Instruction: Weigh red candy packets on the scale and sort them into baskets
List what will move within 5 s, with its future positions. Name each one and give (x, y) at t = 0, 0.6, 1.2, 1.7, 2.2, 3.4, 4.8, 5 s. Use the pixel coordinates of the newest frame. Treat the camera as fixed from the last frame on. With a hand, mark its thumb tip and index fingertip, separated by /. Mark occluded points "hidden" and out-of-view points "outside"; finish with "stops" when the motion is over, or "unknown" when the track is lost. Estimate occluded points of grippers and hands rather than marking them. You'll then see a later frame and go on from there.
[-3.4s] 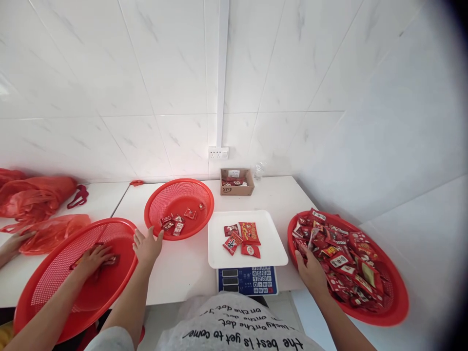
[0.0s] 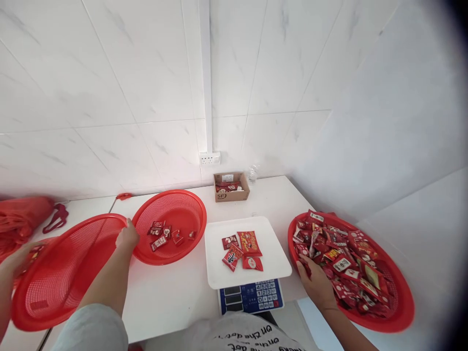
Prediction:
red plastic basket: (169, 226) (139, 293) (82, 306) stops
red plastic basket: (71, 271) (103, 225) (161, 210) (178, 208) stops
pair of small red candy packets: (232, 252) (232, 252) (232, 252) (232, 252) (232, 246) (181, 222) stops
large red-orange snack packet: (249, 243) (249, 243) (249, 243) (249, 243) (249, 243) (249, 243) (225, 241) (226, 240)
red candy packet with round white logo: (252, 262) (252, 262) (252, 262) (252, 262) (252, 262) (252, 262) (219, 246) (220, 244)
left hand: (136, 232)/(128, 219) (119, 248)/(129, 231) (152, 246)/(164, 233) (186, 238)/(194, 226) (244, 268)/(241, 245) (232, 239)/(227, 216) (225, 240)/(219, 232) (225, 243)/(216, 230)

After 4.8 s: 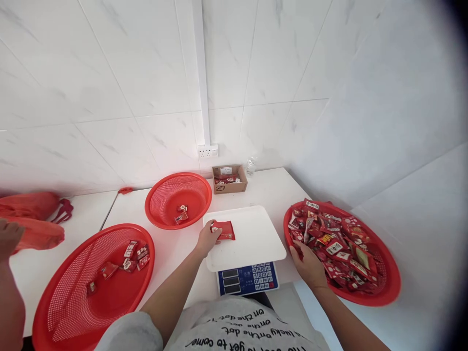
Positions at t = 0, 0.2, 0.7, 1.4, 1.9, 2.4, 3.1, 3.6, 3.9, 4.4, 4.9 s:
large red-orange snack packet: (224, 229) (224, 229) (227, 230) (199, 204) (193, 211) stops
red candy packet with round white logo: (218, 234) (218, 233) hidden hidden (185, 213) stops
bunch of red candy packets with white labels: hidden hidden hidden hidden hidden hidden (355, 236) (251, 236) (238, 238) stops
red patterned snack packet: hidden hidden hidden hidden hidden hidden hidden hidden hidden (336, 233) (285, 229)
left hand: (223, 227)/(217, 221) (223, 231)/(214, 219) (223, 232)/(224, 217) (204, 206)/(195, 192) (194, 235)/(188, 223) (209, 229)/(199, 217) (242, 238)/(235, 225) (248, 248)/(240, 230) (250, 258)/(245, 240) (244, 253)/(240, 237) (261, 246)/(253, 232)
right hand: (292, 248)/(292, 242) (291, 248)/(292, 242) (292, 247)/(292, 241) (292, 248)/(292, 241) (296, 240)/(291, 242) (311, 241)/(309, 229) (356, 241)/(350, 227) (267, 234)/(265, 214) (303, 231)/(314, 216) (336, 232)/(332, 226) (296, 225)/(289, 222)

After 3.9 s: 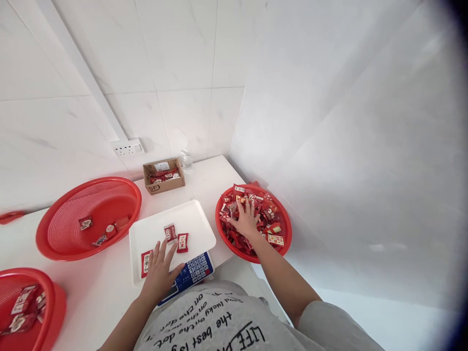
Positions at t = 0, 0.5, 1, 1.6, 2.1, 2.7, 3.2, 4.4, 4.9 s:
red patterned snack packet: hidden (252, 213) (206, 225) (193, 238) (183, 235) (183, 233) (183, 233) (187, 236) (192, 237)
small dark red candy packet: hidden hidden hidden (162, 257) hidden hidden (153, 244) stops
left hand: (180, 261)/(176, 243) (174, 258)/(172, 242) (181, 251)/(178, 236) (172, 256)/(173, 250) (176, 256)/(166, 240) (185, 261)/(186, 245) (174, 257)/(167, 238) (189, 248)/(186, 232) (190, 246)/(191, 234)
right hand: (229, 218)/(237, 202) (251, 214)/(249, 208) (211, 221)/(208, 218) (185, 244)/(187, 240) (186, 244)/(182, 230) (222, 234)/(223, 224) (219, 239)/(221, 227) stops

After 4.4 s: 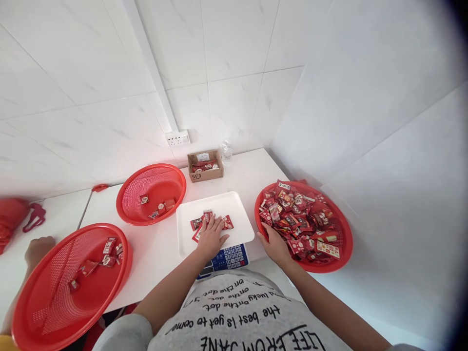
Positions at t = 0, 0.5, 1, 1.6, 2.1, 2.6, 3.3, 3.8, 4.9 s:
red patterned snack packet: (225, 223) (230, 225) (231, 233) (228, 231) (221, 219) (221, 216) (219, 228) stops
left hand: (228, 235)/(225, 220) (228, 233)/(229, 222) (226, 238)/(229, 229) (209, 233)/(210, 228) (214, 230)/(206, 215) (223, 225)/(213, 211) (222, 228)/(211, 215) (223, 228)/(213, 211) (128, 256)/(119, 244)
right hand: (260, 232)/(260, 223) (260, 232)/(262, 221) (233, 232)/(230, 233) (232, 229)/(231, 232) (229, 228)/(227, 222) (231, 230)/(228, 226) (253, 232)/(246, 229) (255, 233)/(248, 231) (259, 226)/(260, 222)

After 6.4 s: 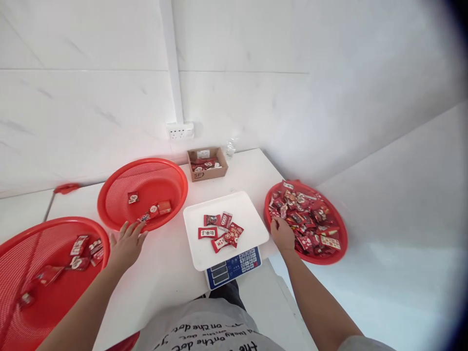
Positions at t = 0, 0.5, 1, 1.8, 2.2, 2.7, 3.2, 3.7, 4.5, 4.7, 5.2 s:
left hand: (144, 231)/(145, 223) (183, 225)/(175, 210) (228, 220)/(217, 206) (225, 236)/(213, 220) (229, 236)/(218, 220) (240, 233)/(228, 217) (237, 235)/(225, 219) (232, 242)/(222, 226) (235, 233)/(227, 217) (237, 231)/(229, 216) (228, 234)/(220, 220)
right hand: (274, 221)/(271, 219) (274, 216)/(268, 217) (280, 217)/(281, 208) (278, 190)/(280, 181) (280, 200)/(281, 195) (304, 208)/(306, 209) (295, 197)/(294, 190) (276, 204)/(276, 195) (296, 204)/(295, 191) (278, 207)/(278, 193) (306, 203)/(300, 196)

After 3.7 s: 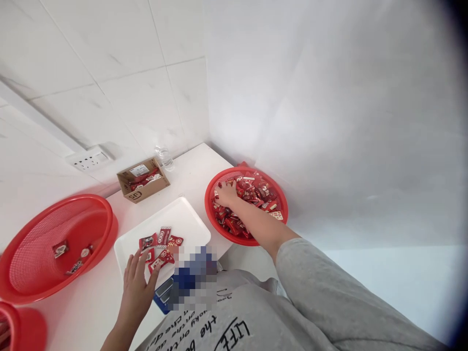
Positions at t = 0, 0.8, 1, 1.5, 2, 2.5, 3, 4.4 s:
left hand: (157, 265)/(150, 250) (160, 254)/(155, 238) (161, 251)/(156, 236) (156, 256)/(150, 243) (154, 255)/(147, 242) (160, 258)/(151, 244) (169, 258)/(155, 240) (155, 269)/(150, 256)
right hand: (215, 201)/(216, 190) (228, 195)/(228, 181) (216, 203)/(216, 188) (237, 191)/(232, 185) (240, 208)/(237, 193) (230, 216)/(229, 203) (179, 259)/(170, 246) (173, 254)/(169, 241)

